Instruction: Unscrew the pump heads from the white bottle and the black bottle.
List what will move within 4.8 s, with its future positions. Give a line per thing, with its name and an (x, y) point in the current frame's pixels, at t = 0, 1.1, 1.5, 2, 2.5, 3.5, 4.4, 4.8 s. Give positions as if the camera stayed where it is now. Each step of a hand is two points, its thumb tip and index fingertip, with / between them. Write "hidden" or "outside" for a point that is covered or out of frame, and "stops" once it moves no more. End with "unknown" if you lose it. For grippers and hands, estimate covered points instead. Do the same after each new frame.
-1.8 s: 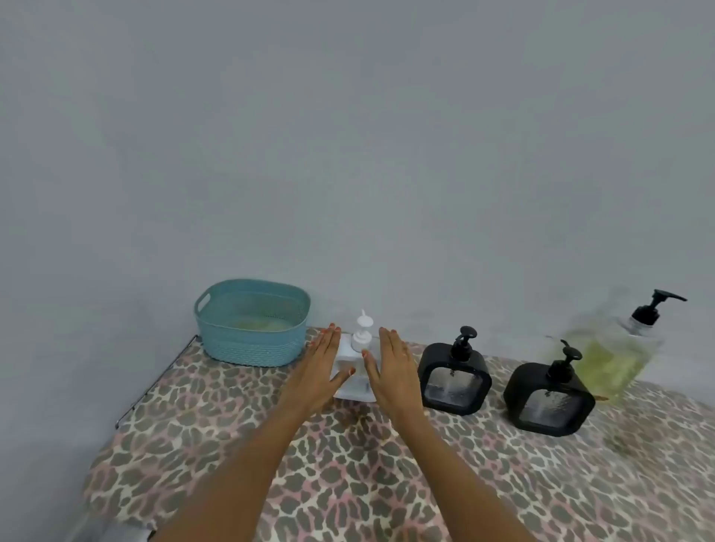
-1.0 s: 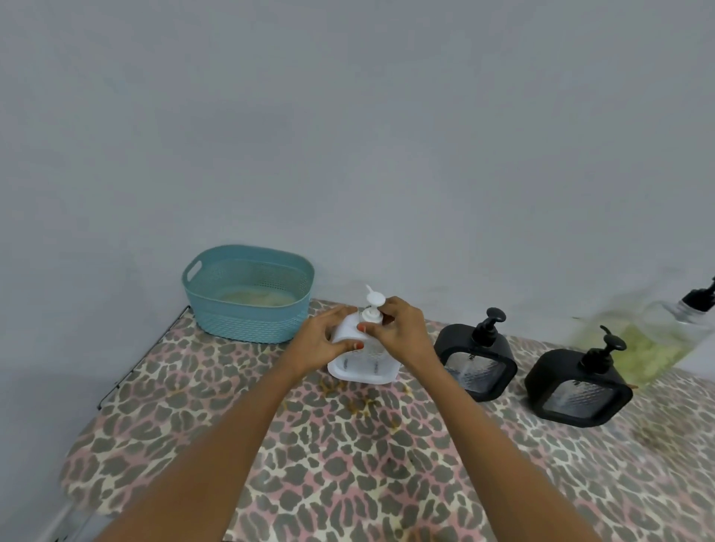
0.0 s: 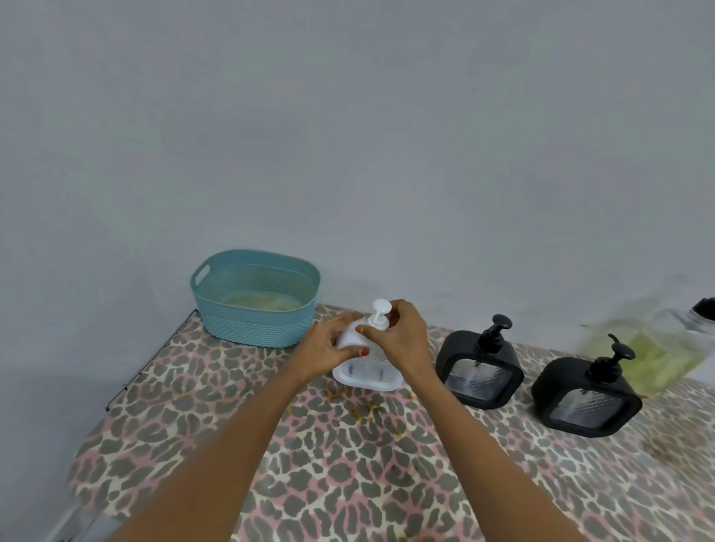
white pump head: (379, 318) (379, 318) (379, 318) (393, 288) (409, 284) (357, 430) (358, 397) (358, 397)
left hand: (368, 348)/(364, 313) (366, 349)/(364, 312) (368, 347)/(363, 311) (366, 349)/(367, 313) (361, 350)/(361, 314) (360, 355)/(358, 309) (475, 355)/(469, 318) (474, 362)/(472, 335)
right hand: (361, 324)/(381, 305) (366, 324)/(382, 309) (370, 325)/(382, 306) (380, 290)/(398, 275) (398, 279)/(414, 269) (352, 414)/(356, 424) (488, 337)/(504, 329) (478, 337)/(489, 330)

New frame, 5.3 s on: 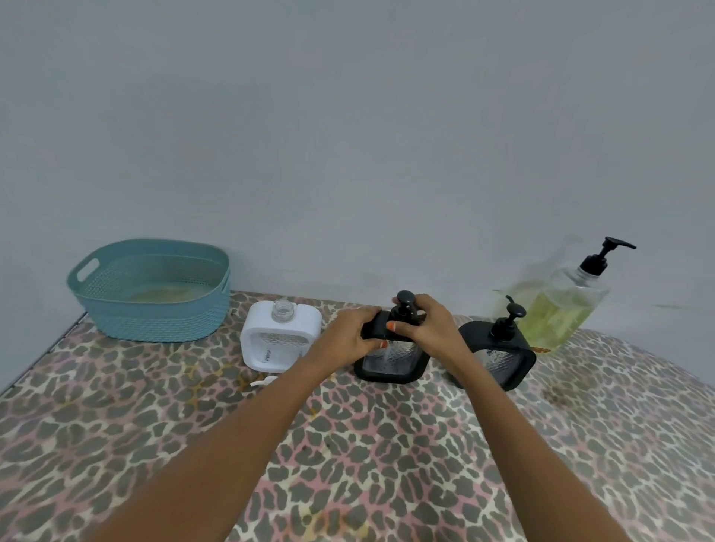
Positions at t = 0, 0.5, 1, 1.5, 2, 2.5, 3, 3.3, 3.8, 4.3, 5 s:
small black pump head: (404, 308) (401, 309) (401, 307) (399, 308) (401, 308) (402, 308) (401, 307) (406, 296) (445, 270) (400, 409) (388, 427)
right hand: (388, 323)/(394, 301) (388, 321)/(400, 298) (394, 321)/(397, 304) (392, 322)/(401, 300) (391, 322)/(403, 298) (392, 318)/(409, 296) (385, 315)/(405, 302) (398, 298)/(411, 285) (434, 272)/(442, 255) (395, 407)/(399, 394) (385, 410)/(386, 410)

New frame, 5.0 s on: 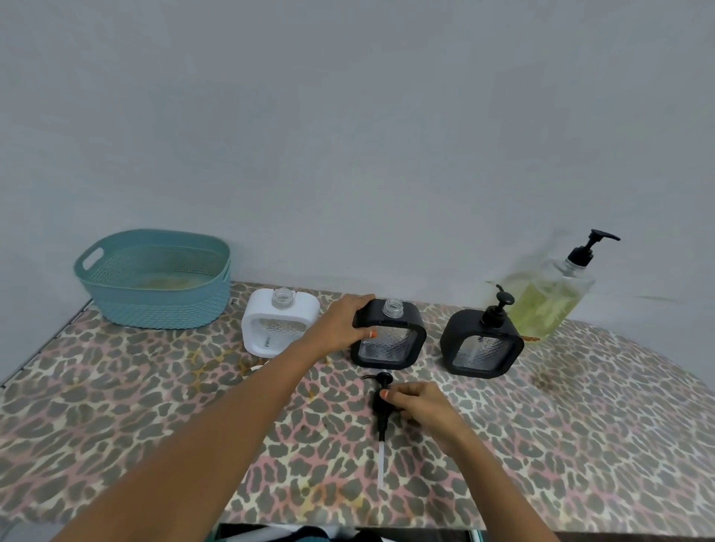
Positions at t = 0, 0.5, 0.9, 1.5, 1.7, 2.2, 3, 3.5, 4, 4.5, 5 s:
small black pump head: (383, 405) (397, 423) stops
small black pump head: (496, 311) (496, 311) (503, 308) (500, 310) (500, 309) (498, 308) (499, 309) (498, 310) (515, 286) (549, 286) (495, 408)
left hand: (376, 331)/(376, 295) (415, 303)/(411, 273) (482, 331)/(475, 299) (471, 341)/(472, 307) (470, 340)/(471, 308) (470, 340)/(468, 305) (470, 341)/(473, 307) (470, 341)/(470, 306) (470, 345)/(467, 307) (465, 346)/(468, 307) (464, 343)/(469, 305)
right hand: (381, 392)/(382, 392) (448, 358)/(445, 363) (493, 311)/(512, 303) (484, 315)/(492, 308) (487, 321)/(487, 308) (485, 317)/(496, 302) (480, 311)/(506, 299) (481, 312)/(503, 300) (506, 286)/(520, 274) (542, 287)/(547, 274) (490, 402)/(495, 401)

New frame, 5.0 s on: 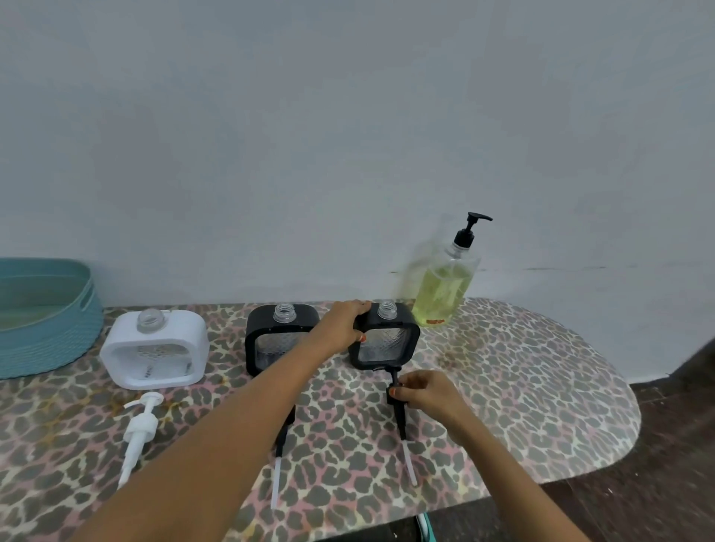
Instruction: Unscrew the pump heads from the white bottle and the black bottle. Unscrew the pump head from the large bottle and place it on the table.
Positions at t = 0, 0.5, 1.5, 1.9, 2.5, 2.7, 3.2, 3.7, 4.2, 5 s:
large clear bottle of yellow liquid: (445, 287) (445, 287) (449, 272) (466, 261) (478, 333) (395, 429) (314, 475) (304, 469) (297, 464) (302, 452)
black pump head with long tube: (466, 235) (466, 235) (466, 235) (483, 228) (476, 213) (425, 265) (368, 327) (370, 320) (365, 328) (369, 316)
left hand: (363, 337)/(367, 298) (375, 337)/(369, 294) (453, 277)/(434, 251) (459, 272)/(450, 242) (447, 290)/(434, 247) (398, 343)/(384, 290) (342, 398)/(335, 343) (365, 390)/(342, 327) (367, 401)/(350, 339) (365, 392)/(349, 332)
right hand: (389, 392)/(395, 389) (398, 383)/(404, 384) (448, 283)/(450, 259) (459, 277)/(469, 245) (446, 300)/(463, 260) (397, 353)/(413, 306) (342, 407)/(365, 349) (338, 334)/(355, 320) (351, 351)/(344, 330) (340, 334)/(360, 313)

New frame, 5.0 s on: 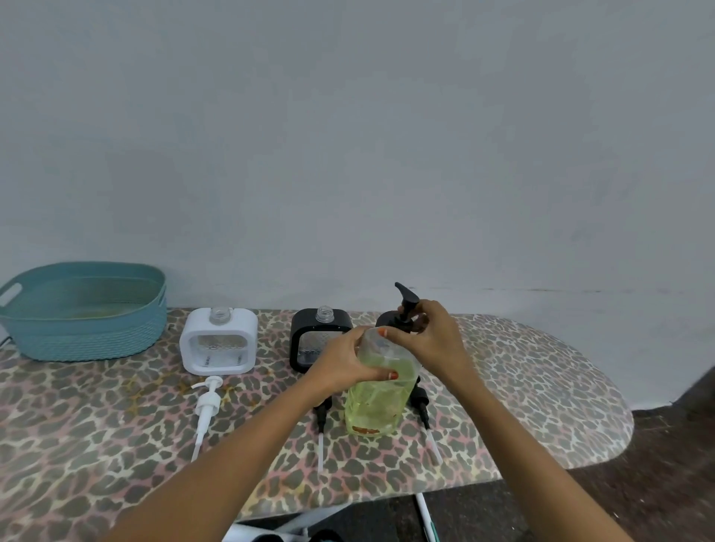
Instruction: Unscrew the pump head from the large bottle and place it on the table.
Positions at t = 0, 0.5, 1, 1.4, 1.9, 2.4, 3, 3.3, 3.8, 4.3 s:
black pump head with long tube: (404, 313) (403, 317) (405, 316) (404, 315) (404, 313) (415, 297) (524, 257) (569, 244) (578, 253) (645, 359)
left hand: (399, 376)/(382, 330) (400, 378)/(383, 335) (399, 378)/(384, 335) (398, 376)/(383, 332) (399, 376)/(382, 332) (400, 378)/(383, 333) (400, 380)/(383, 333) (399, 380)/(382, 334) (399, 382)/(380, 336) (411, 386)/(386, 333)
right hand: (381, 327)/(396, 311) (389, 332)/(390, 307) (391, 331)/(394, 308) (387, 329)/(401, 310) (391, 329)/(404, 307) (394, 305)/(410, 288) (505, 254)/(513, 247) (551, 240)/(562, 232) (563, 244)/(568, 240) (629, 343)/(629, 346)

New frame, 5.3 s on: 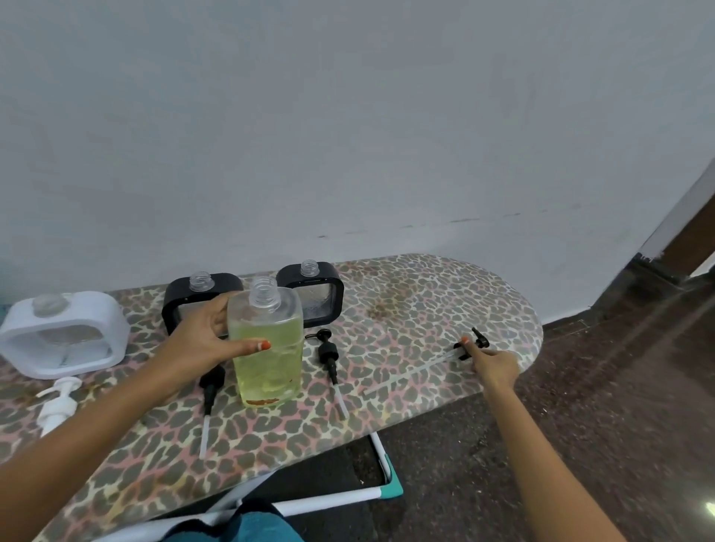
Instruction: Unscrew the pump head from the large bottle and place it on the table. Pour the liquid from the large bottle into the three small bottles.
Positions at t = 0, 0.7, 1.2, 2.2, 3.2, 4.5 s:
white square dispenser bottle: (64, 335) (64, 335) (64, 335) (40, 316) outside (18, 438)
large clear bottle of yellow liquid: (267, 346) (266, 347) (270, 343) (259, 341) (152, 333) (165, 332)
left hand: (269, 355)/(265, 295) (275, 347)/(261, 297) (109, 327)/(74, 292) (44, 332)/(10, 293) outside/(5, 381) (3, 437)/(58, 366)
right hand: (463, 336)/(466, 361) (252, 381)/(281, 304) (250, 374)/(280, 319) (223, 369)/(260, 322) (135, 367)/(176, 300) (171, 345)/(176, 296)

